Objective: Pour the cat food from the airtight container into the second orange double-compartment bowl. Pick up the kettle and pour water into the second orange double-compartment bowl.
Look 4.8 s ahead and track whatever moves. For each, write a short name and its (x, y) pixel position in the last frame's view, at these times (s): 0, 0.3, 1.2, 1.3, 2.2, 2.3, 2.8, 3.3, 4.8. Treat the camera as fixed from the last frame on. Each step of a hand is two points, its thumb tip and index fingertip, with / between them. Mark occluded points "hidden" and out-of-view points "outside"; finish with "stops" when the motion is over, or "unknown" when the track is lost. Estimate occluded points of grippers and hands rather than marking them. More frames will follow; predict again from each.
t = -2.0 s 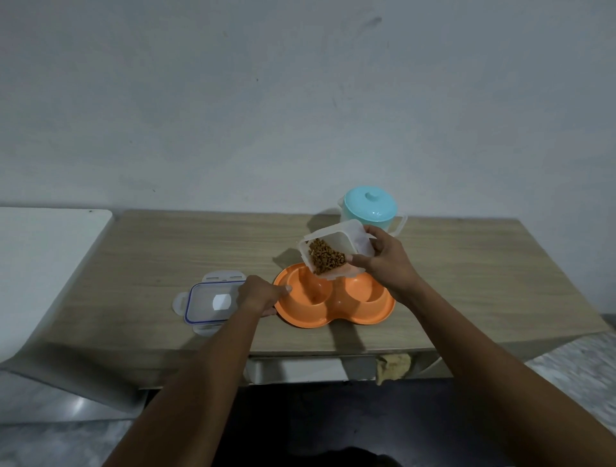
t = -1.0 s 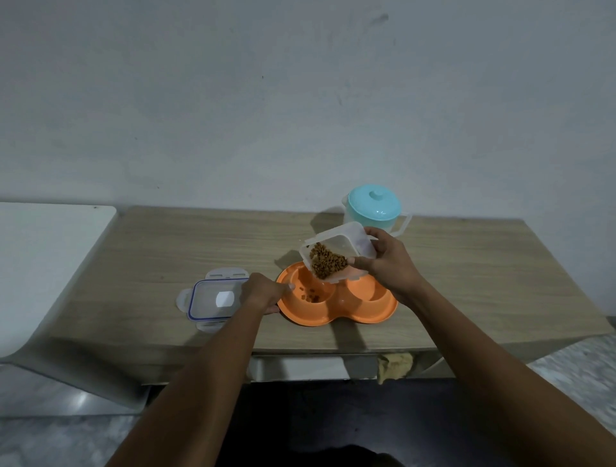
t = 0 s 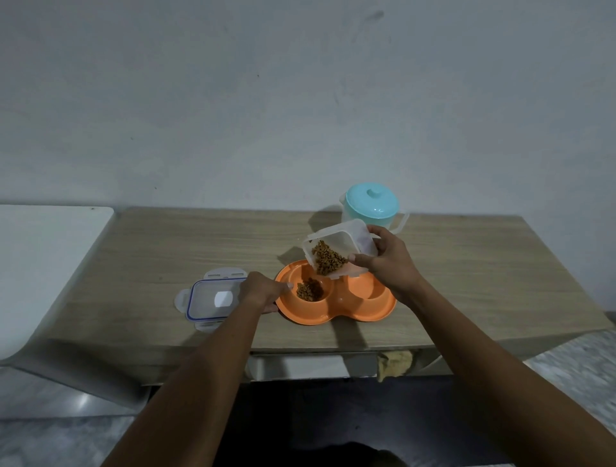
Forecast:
clear plastic food container: (340, 249) (339, 251) (308, 233) (302, 233) (294, 231) stops
plastic pitcher with blue lid: (371, 210) (371, 210) (371, 210) (371, 210) (371, 210) (371, 210) (371, 210) (375, 214) (430, 244)
left hand: (294, 287)/(281, 291) (295, 287)/(281, 291) (294, 283)/(280, 290) (294, 283)/(281, 291) (294, 284)/(274, 292) (298, 283)/(279, 283) (337, 303)/(310, 264) stops
right hand: (348, 261)/(359, 231) (347, 261)/(358, 230) (328, 233)/(328, 235) (321, 228)/(322, 233) (341, 238)/(337, 238) (361, 238)/(355, 238) (393, 191)/(406, 196) (387, 196)/(388, 212) (406, 232)/(443, 231)

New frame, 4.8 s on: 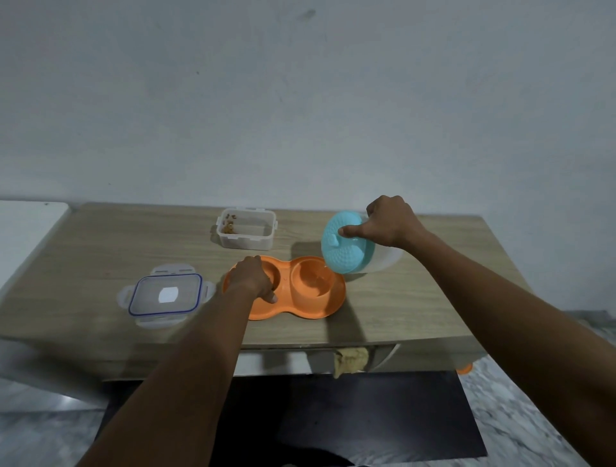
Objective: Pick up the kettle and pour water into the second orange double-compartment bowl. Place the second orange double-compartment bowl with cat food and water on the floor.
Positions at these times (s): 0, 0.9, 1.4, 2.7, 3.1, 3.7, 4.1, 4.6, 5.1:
orange double-compartment bowl: (285, 288) (285, 288) (285, 288) (285, 288) (285, 288) (285, 288) (286, 287) (311, 282) (487, 278)
plastic pitcher with blue lid: (359, 243) (360, 240) (361, 239) (361, 243) (343, 224) (316, 213) stops
left hand: (276, 303)/(254, 259) (276, 302)/(255, 260) (276, 302)/(255, 259) (276, 301)/(255, 256) (277, 300)/(255, 255) (275, 300)/(254, 254) (246, 275)/(241, 286) (267, 273)/(263, 274) (470, 275)/(445, 258)
right hand: (340, 231)/(376, 231) (340, 228)/(379, 225) (339, 227)/(379, 224) (348, 227)/(386, 230) (352, 199)/(378, 218) (341, 188)/(346, 209) (337, 274)/(334, 290) (365, 280)/(364, 283) (561, 280)/(548, 284)

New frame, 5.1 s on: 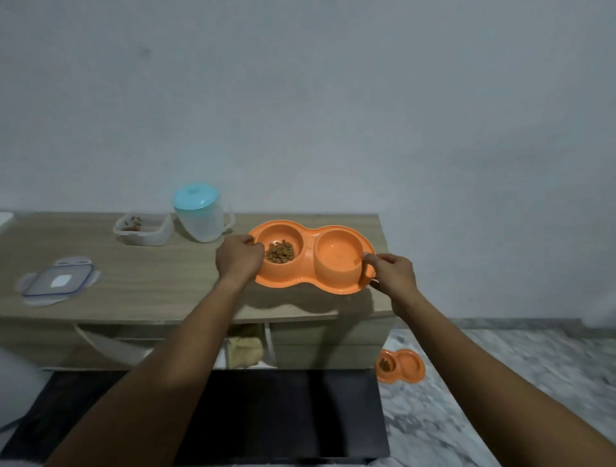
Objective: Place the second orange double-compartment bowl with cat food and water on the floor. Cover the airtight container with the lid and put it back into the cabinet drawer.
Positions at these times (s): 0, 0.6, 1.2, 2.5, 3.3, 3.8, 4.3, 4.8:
clear lid with blue seal: (59, 280) (59, 280) (59, 280) (59, 280) (59, 280) (59, 280) (65, 279) (85, 266)
orange double-compartment bowl: (310, 256) (505, 269) (502, 330) (459, 364) (460, 372) stops
left hand: (259, 246)/(253, 236) (462, 253)/(449, 241) (477, 324)/(469, 319) (448, 362)/(438, 354) (435, 283)/(431, 268) (211, 272)/(205, 254) (34, 276)/(30, 267) (41, 263)/(46, 258)
right hand: (364, 254)/(365, 260) (576, 273)/(566, 276) (543, 334)/(539, 333) (480, 365)/(486, 364) (463, 292)/(463, 282) (251, 275)/(255, 262) (91, 275)/(104, 276) (106, 269)/(102, 273)

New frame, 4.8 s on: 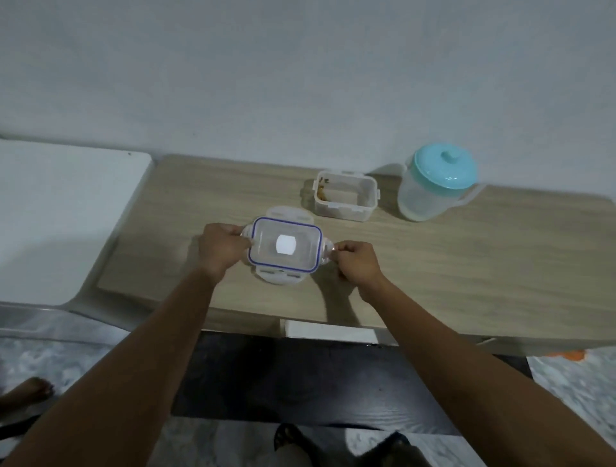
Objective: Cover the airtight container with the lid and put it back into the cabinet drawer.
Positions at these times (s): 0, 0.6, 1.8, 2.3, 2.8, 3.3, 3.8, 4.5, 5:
clear plastic food container: (346, 196) (346, 196) (346, 225) (347, 224) (347, 224) (348, 224) (360, 243) (404, 297) (465, 393)
clear lid with blue seal: (286, 245) (361, 178) (355, 212) (355, 212) (353, 211) (354, 214) (368, 236) (424, 301) (499, 411)
left hand: (251, 243)/(247, 234) (316, 178)/(314, 171) (321, 213)/(317, 215) (324, 212)/(317, 212) (331, 242)/(333, 199) (344, 244)/(330, 216) (362, 268)/(336, 236) (409, 334)/(379, 298) (463, 449)/(446, 422)
right hand: (330, 256)/(330, 262) (388, 187)/(394, 182) (375, 227)/(378, 217) (375, 221)/(388, 211) (360, 246)/(360, 194) (355, 244)/(372, 219) (368, 266)/(382, 243) (418, 324)/(434, 287) (487, 428)/(494, 370)

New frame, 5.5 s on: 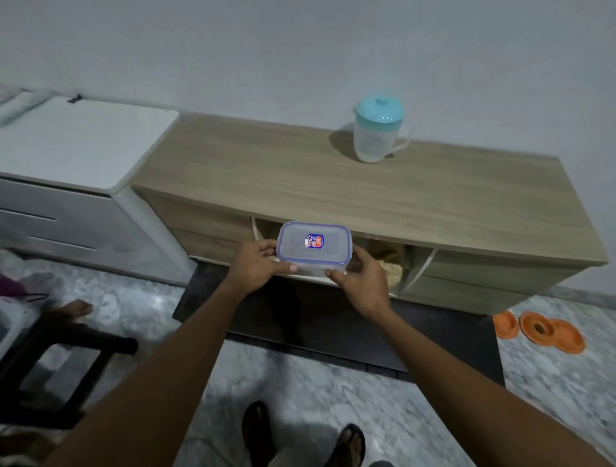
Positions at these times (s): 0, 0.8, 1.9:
clear plastic food container: (314, 253) (297, 243) (287, 233)
clear lid with blue seal: (314, 243) (297, 238) (288, 230)
left hand: (301, 270)/(286, 249) (285, 249)/(284, 244) (287, 248)/(278, 238)
right hand: (327, 273)/(341, 247) (304, 255)/(314, 249) (297, 246)/(319, 238)

